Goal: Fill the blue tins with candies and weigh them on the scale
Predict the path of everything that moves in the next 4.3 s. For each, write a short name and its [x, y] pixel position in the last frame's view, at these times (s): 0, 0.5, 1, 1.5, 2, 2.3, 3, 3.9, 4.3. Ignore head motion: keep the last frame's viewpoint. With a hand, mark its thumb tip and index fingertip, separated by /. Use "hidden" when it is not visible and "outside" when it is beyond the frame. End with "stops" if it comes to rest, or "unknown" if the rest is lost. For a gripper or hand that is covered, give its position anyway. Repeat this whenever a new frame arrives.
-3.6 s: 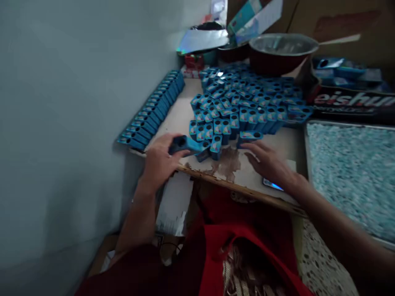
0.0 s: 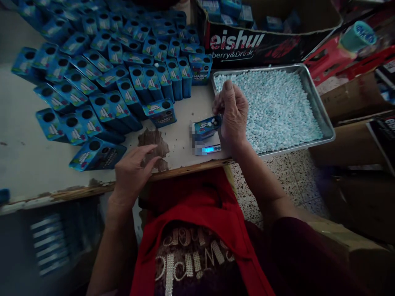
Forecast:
left hand: [157, 155]/[158, 147] [164, 150]/[159, 144] [195, 126]/[198, 123] [208, 119]/[212, 113] [130, 164]/[126, 160] [114, 175]/[111, 169] [128, 171]/[123, 164] [148, 167]/[144, 160] [154, 164]/[149, 157]
right hand: [212, 79]/[205, 101] [260, 106]/[264, 112] [242, 100]/[245, 100] [228, 101]/[233, 103] [222, 108]/[224, 110] [218, 108]/[228, 107] [230, 103]/[234, 104] [217, 106]/[227, 106] [235, 114]/[240, 108]

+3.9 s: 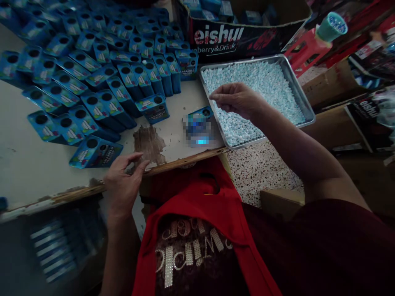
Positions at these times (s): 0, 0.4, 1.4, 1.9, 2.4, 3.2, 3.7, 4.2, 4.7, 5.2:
left hand: [147, 161]/[142, 155] [152, 158]/[147, 152] [147, 157]/[141, 149] [149, 156]/[142, 149] [152, 153]/[144, 147] [151, 154]/[142, 149] [154, 153]/[147, 147] [152, 159]/[146, 151] [151, 160]/[144, 152] [148, 163]/[142, 156]
right hand: [206, 96]/[215, 96] [225, 104]/[229, 98] [207, 113]/[205, 110] [213, 93]/[217, 94] [206, 101]/[211, 97] [201, 115]/[203, 109] [223, 100]/[229, 96] [203, 108]/[208, 103] [204, 106]/[208, 102] [198, 103]/[192, 111]

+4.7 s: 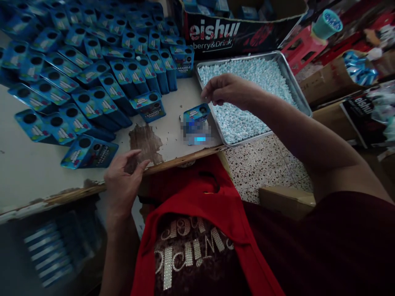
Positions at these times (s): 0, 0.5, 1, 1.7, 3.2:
left hand: [148, 159]/[141, 151] [145, 162]/[139, 155] [149, 162]/[144, 154] [150, 161]/[145, 154] [168, 153]/[167, 145]
right hand: [201, 103]/[205, 99] [195, 100]/[189, 108] [201, 104]/[191, 109] [200, 110]/[189, 113] [208, 105]/[206, 105]

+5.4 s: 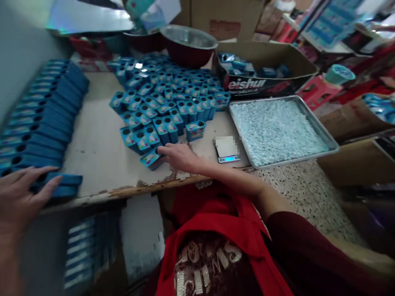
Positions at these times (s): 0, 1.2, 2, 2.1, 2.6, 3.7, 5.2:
blue candy tin: [154, 158] [232, 138] stops
right hand: [161, 158]/[160, 155] [257, 130]/[255, 127] [269, 101]/[264, 120] [256, 96]/[246, 112] [245, 99]/[236, 112] [257, 111]/[263, 111] [264, 138]/[269, 129]

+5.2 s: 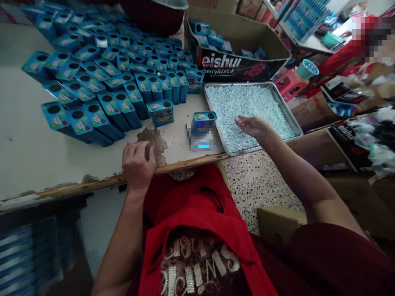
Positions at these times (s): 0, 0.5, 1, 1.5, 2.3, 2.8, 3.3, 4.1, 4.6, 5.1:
blue candy tin: [204, 123] [204, 123] [204, 123] [204, 123] [204, 123] [215, 116] outside outside outside outside
blue candy tin: [160, 113] [160, 113] [160, 113] [160, 113] [160, 113] [160, 113] [160, 113] [169, 110] [203, 124] [200, 124]
left hand: [151, 148]/[151, 143] [149, 148]/[149, 144] [151, 148]/[149, 143] [150, 148]/[149, 144] [150, 148]/[148, 143] [210, 125]/[215, 113] outside unknown
right hand: [238, 123]/[242, 114] [216, 109]/[221, 107] [207, 118]/[210, 111] [215, 109]/[220, 102] [210, 119]/[209, 110] [214, 101]/[221, 106] [214, 106]/[216, 110] [169, 115]/[166, 105] [211, 116]/[210, 104] [227, 125]/[227, 123]

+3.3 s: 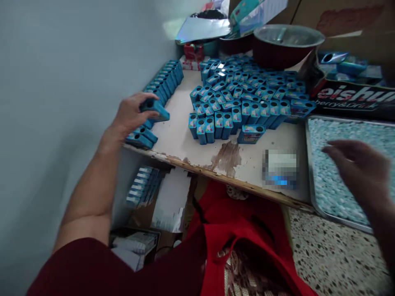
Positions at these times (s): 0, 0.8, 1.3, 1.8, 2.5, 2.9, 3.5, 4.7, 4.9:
blue candy tin: [156, 109] [159, 124] [160, 133] stops
blue candy tin: [252, 134] [257, 135] [291, 159] [286, 158] [286, 158] [286, 158] [236, 111] [173, 126] [164, 128]
blue candy tin: [236, 118] [236, 118] [236, 118] [236, 118] [236, 118] [236, 118] hidden [288, 156] [291, 158]
right hand: [321, 147]/[322, 152] [256, 139]/[257, 130] [309, 156]/[312, 141] [326, 172]/[326, 169] [375, 151]/[372, 165] [347, 142]/[346, 156] [293, 144]/[288, 144] [292, 160]/[299, 161] [305, 155]/[312, 157]

